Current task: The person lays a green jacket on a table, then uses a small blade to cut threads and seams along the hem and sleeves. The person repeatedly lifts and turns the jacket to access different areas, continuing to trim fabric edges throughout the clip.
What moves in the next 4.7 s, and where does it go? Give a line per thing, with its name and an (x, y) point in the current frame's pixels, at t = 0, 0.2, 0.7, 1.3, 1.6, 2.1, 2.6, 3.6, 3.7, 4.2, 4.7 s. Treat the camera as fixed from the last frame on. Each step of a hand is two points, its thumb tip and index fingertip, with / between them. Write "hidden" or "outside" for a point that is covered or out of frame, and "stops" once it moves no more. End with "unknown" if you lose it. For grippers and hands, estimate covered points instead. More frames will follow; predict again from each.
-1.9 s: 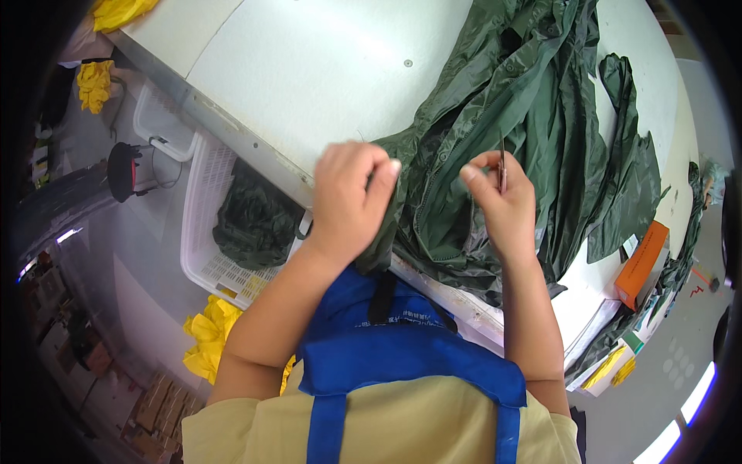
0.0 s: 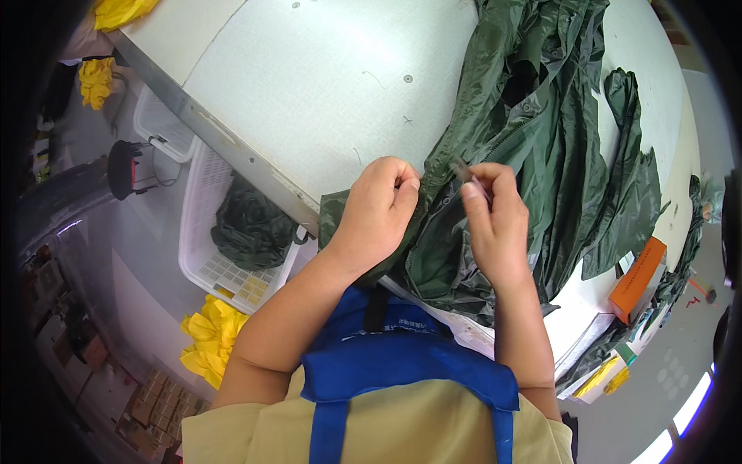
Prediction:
green rain jacket: (516, 145) (517, 147) (517, 145) (502, 167) (511, 150) (480, 173) (483, 170) (490, 169) (489, 178) (507, 196) (502, 202)
small thread snips: (472, 182) (450, 193) (449, 191) (559, 214) (475, 268) (545, 337) (521, 233) (465, 207) (488, 245) (493, 330) (514, 337)
left hand: (409, 181)/(409, 183) (410, 182)/(409, 185) (413, 184)/(411, 187) (331, 149)/(316, 130) (377, 193)/(374, 171) (321, 294)/(322, 285) (414, 162)/(424, 145) (450, 188)/(447, 173) (440, 188)/(444, 173) (441, 273)/(471, 230) (423, 328)/(429, 333)
right hand: (462, 180)/(470, 169) (458, 207)/(472, 188) (456, 207)/(468, 193) (543, 203)/(544, 197) (454, 276)/(465, 236) (542, 336)/(541, 339) (519, 225)/(526, 218) (480, 214)/(479, 202) (491, 243)/(493, 235) (492, 310)/(497, 309) (506, 317)/(517, 310)

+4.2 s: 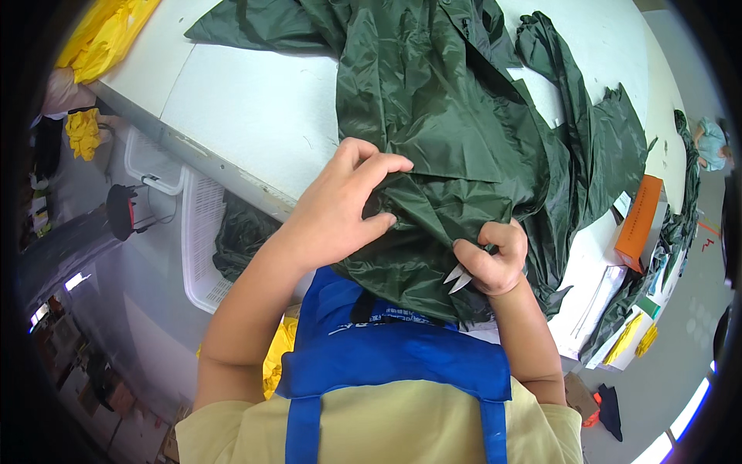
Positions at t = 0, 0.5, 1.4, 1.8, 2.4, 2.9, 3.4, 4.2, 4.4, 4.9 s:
green rain jacket: (446, 139) (440, 145) (421, 144) (425, 138) (448, 137) (469, 145) (453, 135) (439, 130) (450, 155) (438, 157)
small thread snips: (461, 276) (490, 282) (542, 124) (510, 92) (615, 203) (580, 257) (541, 273) (479, 294) (570, 279) (583, 268)
left hand: (387, 220)/(403, 170) (376, 278)/(379, 279) (410, 226)/(419, 187) (483, 118)/(468, 113) (466, 169)/(472, 150) (435, 197)/(427, 158) (395, 210)/(401, 151) (506, 160)/(473, 80) (501, 184)/(494, 111) (443, 202)/(415, 137)
right hand: (458, 257)/(457, 250) (477, 262)/(482, 249) (527, 123)/(556, 116) (512, 100)/(505, 87) (589, 191)/(595, 182) (555, 228)/(561, 228) (554, 230)/(547, 224) (487, 294)/(475, 277) (548, 275)/(539, 257) (560, 262)/(560, 240)

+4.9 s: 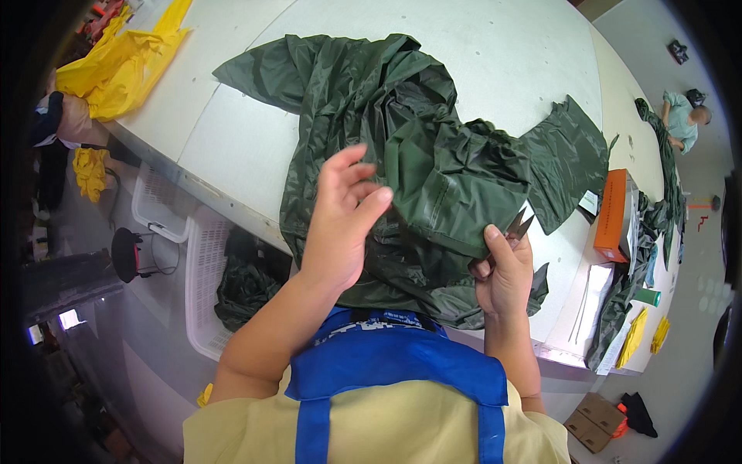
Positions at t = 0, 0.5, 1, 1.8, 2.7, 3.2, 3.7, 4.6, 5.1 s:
green rain jacket: (394, 180) (393, 174) (393, 176) (401, 172) (394, 172) (396, 176) (397, 174) (381, 169) (388, 172)
small thread snips: (516, 229) (510, 234) (477, 264) (483, 252) (468, 266) (461, 255) (460, 252) (470, 256) (475, 259)
left hand: (380, 186)/(362, 153) (405, 216)/(413, 198) (426, 235)/(425, 199) (432, 238)/(430, 206) (423, 237)/(417, 203) (421, 240)/(419, 209) (421, 239)/(423, 211) (422, 247)/(427, 221) (376, 233)/(389, 209)
right hand: (491, 226)/(490, 213) (485, 237)/(505, 214) (454, 251)/(458, 246) (449, 259)/(454, 252) (456, 280)/(474, 254) (447, 268)/(469, 247) (449, 260)/(469, 245) (472, 280)/(458, 238) (424, 259)/(450, 253)

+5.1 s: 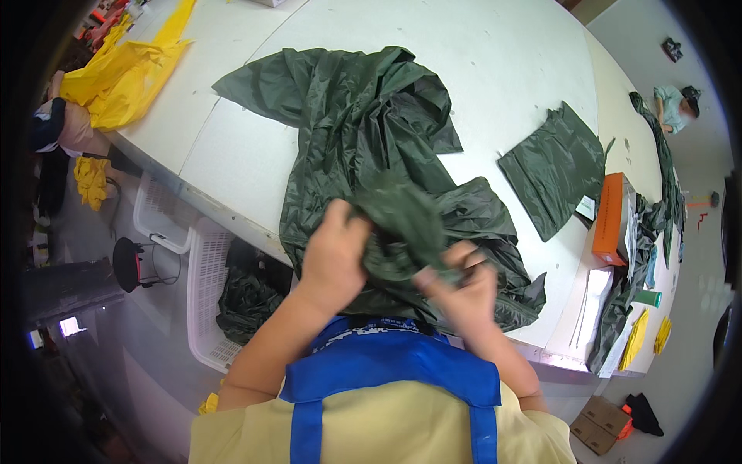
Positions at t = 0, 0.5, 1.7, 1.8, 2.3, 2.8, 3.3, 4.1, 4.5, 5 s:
green rain jacket: (383, 186) (374, 196) (369, 195) (367, 204) (352, 203) (309, 198) (317, 208) (322, 203) (325, 208) (323, 214)
small thread snips: (470, 267) (645, 180) (452, 297) (466, 298) (451, 256) (365, 272) (377, 291) (379, 274) (374, 287) (393, 261)
left hand: (373, 244)/(385, 221) (310, 170)/(290, 155) (245, 217)/(233, 209) (251, 202)/(222, 185) (304, 202)/(292, 191) (293, 259)/(287, 264) (314, 310)/(311, 302) (336, 271)/(343, 253) (339, 273)/(344, 267) (327, 274)/(333, 268)
right hand: (420, 269)/(445, 262) (630, 160)/(624, 150) (460, 303)/(443, 286) (469, 303)/(458, 286) (455, 260)/(425, 237) (353, 246)/(348, 241) (369, 265)/(363, 257) (367, 269)/(353, 250) (358, 280)/(355, 271) (366, 284)/(365, 247)

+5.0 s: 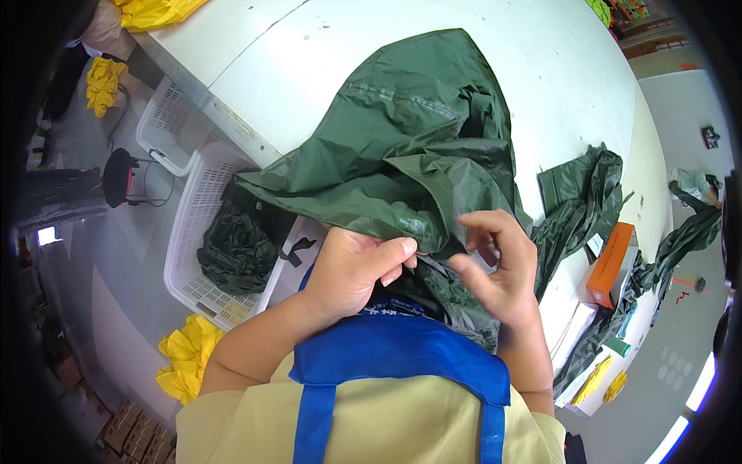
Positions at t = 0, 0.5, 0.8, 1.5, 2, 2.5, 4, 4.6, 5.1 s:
green rain jacket: (423, 174) (424, 178) (424, 174) (432, 172) (426, 173) (419, 172) (416, 178) (453, 181) (442, 196)
small thread snips: (487, 246) (498, 220) (446, 214) (469, 259) (450, 255) (498, 220) (478, 305) (532, 162) (524, 211)
left hand: (409, 241)/(415, 235) (408, 245)/(418, 235) (405, 244)/(422, 235) (410, 239)/(431, 229) (413, 244)/(433, 238) (428, 263)/(445, 249) (372, 89)/(373, 84) (407, 166)/(443, 141) (469, 186)/(507, 118)
right hand: (448, 262)/(462, 224) (458, 234)/(457, 233) (460, 214)/(428, 192) (464, 273)/(483, 242) (452, 268)/(467, 248) (459, 235)/(489, 195) (479, 319)/(476, 303) (523, 168)/(521, 157) (519, 207)/(516, 209)

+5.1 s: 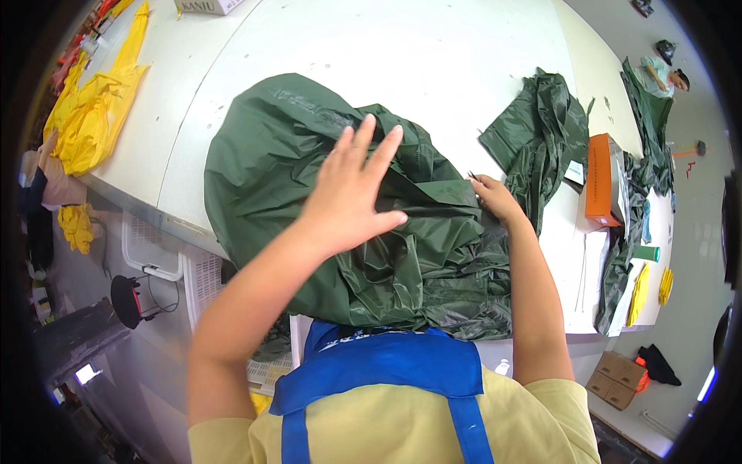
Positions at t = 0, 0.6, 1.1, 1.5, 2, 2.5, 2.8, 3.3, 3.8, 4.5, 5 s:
green rain jacket: (377, 215) (434, 190) (402, 196) (398, 181) (409, 194) (444, 202) (439, 198) (376, 192) (339, 203) (383, 199) (368, 215)
small thread snips: (475, 180) (632, 187) (499, 159) (488, 146) (497, 243) (585, 261) (567, 280) (456, 191) (420, 191) (605, 127) hidden
left hand: (381, 203)/(377, 121) (68, 123)/(71, 99) (351, 247)/(359, 214) (424, 213)/(420, 175) (365, 160)/(367, 152) (288, 105)/(293, 96) (287, 135)/(294, 123) (384, 218)/(378, 199) (394, 233)/(388, 224) (365, 203)/(352, 188) (364, 212)/(357, 195)
right hand: (466, 180)/(468, 181) (608, 194)/(609, 181) (491, 160)/(510, 152) (464, 158)/(465, 153) (497, 248)/(500, 226) (557, 244)/(565, 253) (542, 262)/(550, 266) (446, 199)/(424, 175) (409, 218)/(388, 198) (599, 100)/(596, 101) (527, 195)/(521, 184)

